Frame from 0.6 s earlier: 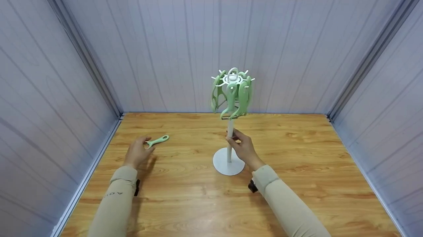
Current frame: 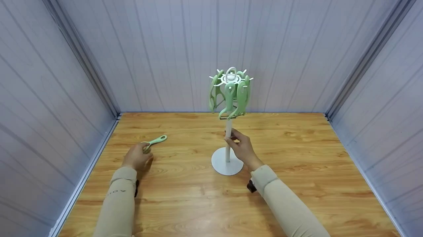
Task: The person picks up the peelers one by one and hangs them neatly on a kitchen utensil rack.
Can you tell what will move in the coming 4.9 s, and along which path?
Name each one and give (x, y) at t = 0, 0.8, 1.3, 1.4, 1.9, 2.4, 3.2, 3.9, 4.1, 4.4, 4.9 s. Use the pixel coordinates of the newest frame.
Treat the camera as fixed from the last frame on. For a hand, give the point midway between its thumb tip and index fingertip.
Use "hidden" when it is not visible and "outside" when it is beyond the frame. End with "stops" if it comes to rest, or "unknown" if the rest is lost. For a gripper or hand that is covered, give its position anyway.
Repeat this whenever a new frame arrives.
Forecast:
light green peeler: (153, 142) (154, 148) (156, 153) (156, 153) (157, 154) (157, 156) (166, 146) (171, 140) (173, 138) (177, 135) (185, 128)
left hand: (148, 147) (148, 155) (151, 156) (152, 154) (153, 155) (155, 158) (164, 146) (171, 142) (173, 140) (176, 136) (185, 129)

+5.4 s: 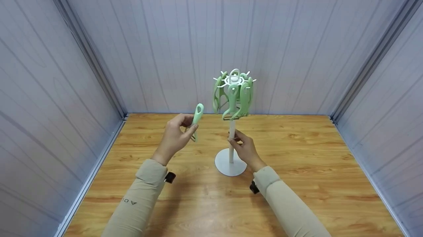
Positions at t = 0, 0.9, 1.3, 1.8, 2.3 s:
light green peeler: (196, 120) (208, 104) (213, 102) (219, 100) (221, 102)
left hand: (195, 121) (206, 107) (211, 104) (217, 102) (219, 103)

